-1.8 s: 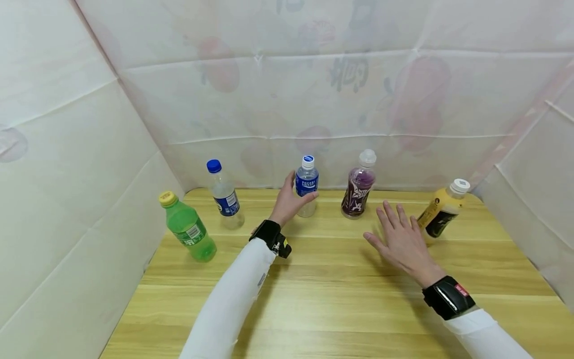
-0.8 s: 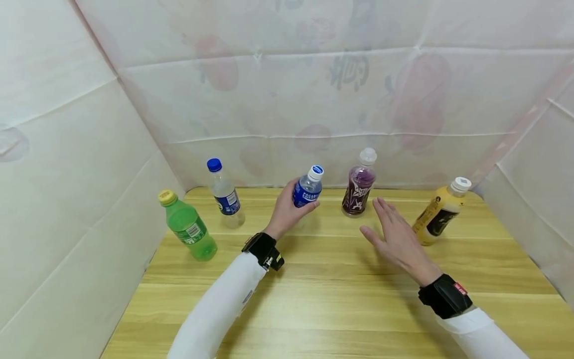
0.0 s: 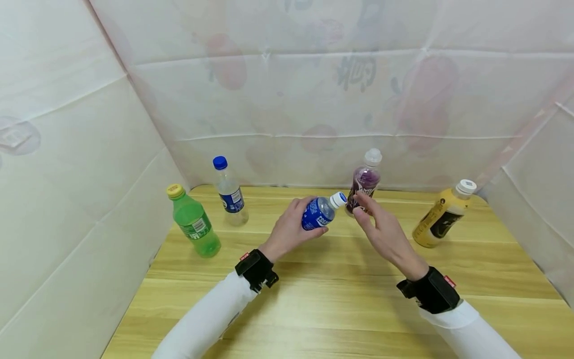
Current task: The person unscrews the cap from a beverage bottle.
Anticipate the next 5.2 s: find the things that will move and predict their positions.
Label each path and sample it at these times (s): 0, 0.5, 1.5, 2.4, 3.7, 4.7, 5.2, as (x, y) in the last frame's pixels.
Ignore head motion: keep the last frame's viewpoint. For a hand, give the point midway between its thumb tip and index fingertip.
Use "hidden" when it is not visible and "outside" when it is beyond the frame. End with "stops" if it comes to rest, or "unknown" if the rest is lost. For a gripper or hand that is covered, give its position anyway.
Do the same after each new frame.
clear Pocari Sweat bottle with blue label: (315, 215) (319, 224) (320, 230) stops
white and blue bottle cap: (338, 199) (343, 212) (344, 216) stops
left hand: (318, 215) (322, 223) (324, 231) stops
right hand: (356, 202) (343, 205) (340, 214) (339, 218) (343, 211) (340, 218) (338, 218)

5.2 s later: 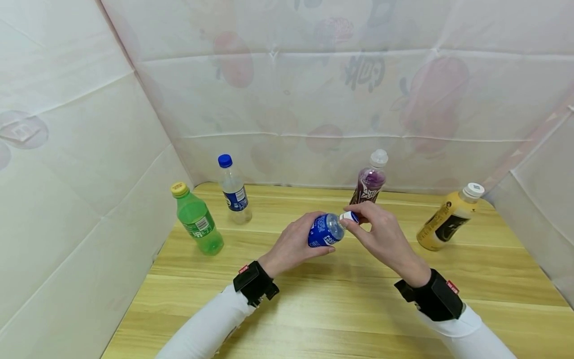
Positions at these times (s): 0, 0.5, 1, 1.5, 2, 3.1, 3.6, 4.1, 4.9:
right hand: (343, 218) (343, 220) (343, 218) (349, 206) (346, 216) (344, 219) (343, 220) (349, 211) (347, 217)

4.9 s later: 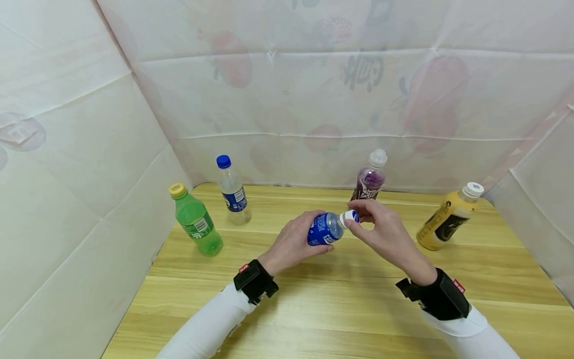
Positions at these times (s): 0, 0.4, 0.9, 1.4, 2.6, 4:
clear Pocari Sweat bottle with blue label: (322, 230) (322, 230) (322, 231) (320, 231) (305, 225) (295, 213)
white and blue bottle cap: (351, 217) (350, 218) (350, 217) (352, 216) (358, 251) (357, 271)
left hand: (326, 232) (325, 232) (326, 233) (324, 232) (308, 225) (297, 211)
right hand: (346, 217) (345, 217) (346, 219) (345, 218) (352, 255) (351, 273)

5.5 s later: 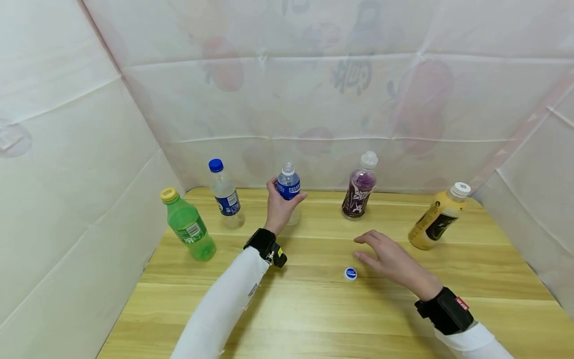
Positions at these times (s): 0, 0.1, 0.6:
right hand: (353, 250) (353, 249) (364, 226)

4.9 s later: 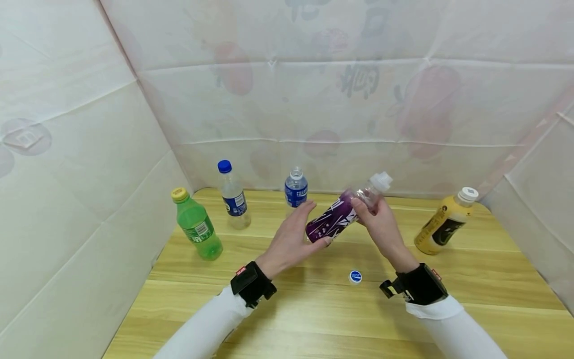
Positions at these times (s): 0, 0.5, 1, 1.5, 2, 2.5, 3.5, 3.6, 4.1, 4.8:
clear bottle with purple label: (345, 210) (341, 214) (334, 217) (326, 226) (323, 231) stops
translucent white sports cap: (381, 182) (374, 187) (366, 191) (357, 205) (355, 216) (359, 218) (358, 213) stops
left hand: (319, 222) (327, 223) (320, 226) (312, 236) (308, 240) (308, 240) (324, 235) stops
right hand: (354, 197) (348, 201) (355, 197) (368, 188) (350, 209) (351, 215) (346, 208) (347, 208) (344, 214) (345, 214)

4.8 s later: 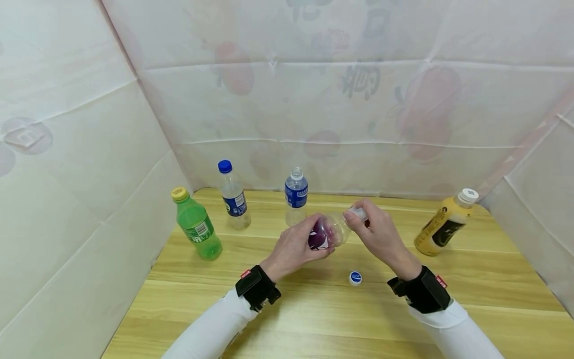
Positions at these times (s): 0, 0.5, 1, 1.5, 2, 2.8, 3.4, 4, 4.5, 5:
clear bottle with purple label: (324, 233) (324, 234) (324, 235) (325, 236) (323, 238) (319, 239) (317, 239) stops
translucent white sports cap: (357, 214) (357, 215) (358, 215) (358, 216) (355, 217) (352, 220) (350, 221) (349, 223) stops
right hand: (346, 215) (348, 216) (349, 216) (348, 214) (346, 218) (342, 221) (341, 222) (339, 225) stops

